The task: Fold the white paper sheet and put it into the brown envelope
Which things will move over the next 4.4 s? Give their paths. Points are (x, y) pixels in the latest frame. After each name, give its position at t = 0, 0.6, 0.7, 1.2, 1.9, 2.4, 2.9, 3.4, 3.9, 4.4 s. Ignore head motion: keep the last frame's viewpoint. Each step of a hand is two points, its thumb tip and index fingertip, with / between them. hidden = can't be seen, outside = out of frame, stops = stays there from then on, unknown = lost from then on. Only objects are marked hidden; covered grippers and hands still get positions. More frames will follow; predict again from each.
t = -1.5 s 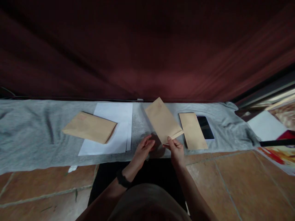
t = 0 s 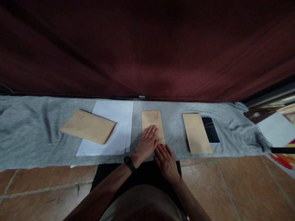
left hand: (159, 141)/(159, 130) (160, 134)/(160, 123) (159, 137)/(161, 128) (157, 161)/(158, 144) (152, 163)/(155, 147) (151, 163)/(154, 147) (146, 158)/(149, 148) (148, 160)/(151, 148) (151, 161)/(154, 148) (156, 145)/(158, 134)
right hand: (157, 157)/(154, 148) (157, 157)/(154, 147) (157, 157)/(154, 147) (158, 157)/(155, 147) (163, 156)/(162, 146) (161, 157)/(159, 147) (164, 157)/(162, 146) (156, 158)/(153, 148) stops

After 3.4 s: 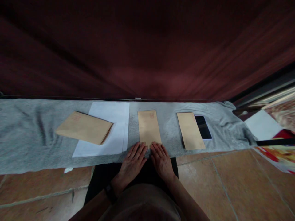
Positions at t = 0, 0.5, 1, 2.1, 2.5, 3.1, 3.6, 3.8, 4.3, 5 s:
left hand: (145, 158)/(148, 147) (148, 159)/(151, 147) (152, 143)/(154, 133) (155, 133)/(159, 125) (156, 145)/(160, 134) (148, 157)/(154, 146) (143, 155)/(144, 145) (144, 151)/(140, 139) (150, 147)/(146, 137) (151, 146)/(149, 139)
right hand: (153, 156)/(150, 146) (152, 158)/(149, 147) (154, 156)/(150, 147) (154, 156)/(150, 147) (154, 156)/(151, 148) (157, 156)/(154, 146) (157, 152)/(154, 144) (157, 151)/(154, 143) (156, 148)/(154, 141) (156, 146)/(154, 151)

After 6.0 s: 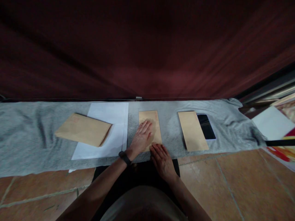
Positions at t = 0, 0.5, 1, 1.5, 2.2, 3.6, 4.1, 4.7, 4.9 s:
left hand: (151, 133)/(153, 124) (155, 123)/(158, 116) (157, 138)/(161, 129) (156, 152)/(159, 139) (154, 161)/(155, 144) (145, 162)/(149, 150) (144, 159)/(148, 150) (143, 147)/(142, 143) (149, 148)/(149, 146)
right hand: (154, 157)/(149, 148) (154, 157)/(150, 147) (153, 158)/(150, 148) (154, 160)/(150, 151) (157, 161)/(151, 151) (162, 151)/(161, 141) (159, 146)/(160, 144) (160, 143)/(161, 142) (163, 142)/(163, 142)

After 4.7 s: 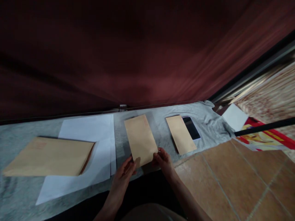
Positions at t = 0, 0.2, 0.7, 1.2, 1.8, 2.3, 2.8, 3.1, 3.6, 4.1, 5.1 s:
brown envelope: (141, 140) (141, 140) (162, 131) (177, 131) (183, 134) stops
left hand: (136, 162)/(133, 157) (143, 162)/(142, 160) (164, 152)/(161, 152) (178, 150)/(175, 149) (178, 151)/(174, 148) (179, 156)/(177, 147) (174, 140)/(173, 138) (175, 141)/(177, 138) (179, 152)/(178, 143) (132, 161)/(127, 148) (107, 174)/(101, 167)
right hand: (154, 154)/(154, 152) (157, 152)/(156, 152) (174, 147)/(170, 155) (187, 146)/(182, 153) (192, 146)/(188, 153) (190, 146)/(186, 154) (199, 147)/(195, 146) (196, 147)/(192, 144) (194, 148)/(193, 146) (186, 152)/(184, 146) (129, 162)/(123, 161)

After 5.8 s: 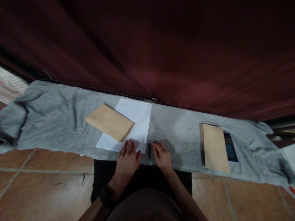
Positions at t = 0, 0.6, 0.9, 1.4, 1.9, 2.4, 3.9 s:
white paper sheet: (128, 124) (128, 125) (129, 125) (132, 128) (160, 134) (170, 134) (172, 136)
left hand: (137, 151)/(135, 143) (134, 147)/(134, 147) (129, 146)/(130, 145) (144, 153)/(147, 151) (159, 160)/(161, 158) (160, 156)/(165, 155) (160, 143)/(164, 137)
right hand: (155, 149)/(150, 145) (155, 148)/(151, 145) (155, 148)/(151, 146) (157, 144)/(152, 141) (177, 144)/(175, 143) (186, 146)/(182, 145) (190, 144)/(186, 144)

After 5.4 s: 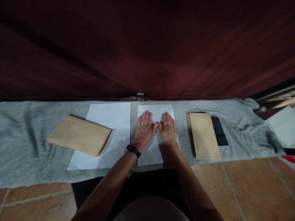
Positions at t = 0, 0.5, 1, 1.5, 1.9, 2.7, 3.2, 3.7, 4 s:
left hand: (156, 125)/(151, 114) (150, 130)/(147, 118) (152, 149)/(148, 136) (166, 142)/(165, 129) (156, 123)/(153, 113) (152, 118)/(147, 108) (153, 148)/(158, 136) (152, 158)/(150, 144) (149, 163)/(148, 149)
right hand: (160, 124)/(164, 115) (163, 126)/(169, 116) (159, 148)/(165, 135) (166, 150)/(170, 138) (167, 145)/(169, 133) (163, 115)/(169, 107) (159, 140)/(161, 129) (167, 150)/(172, 139) (168, 152)/(174, 141)

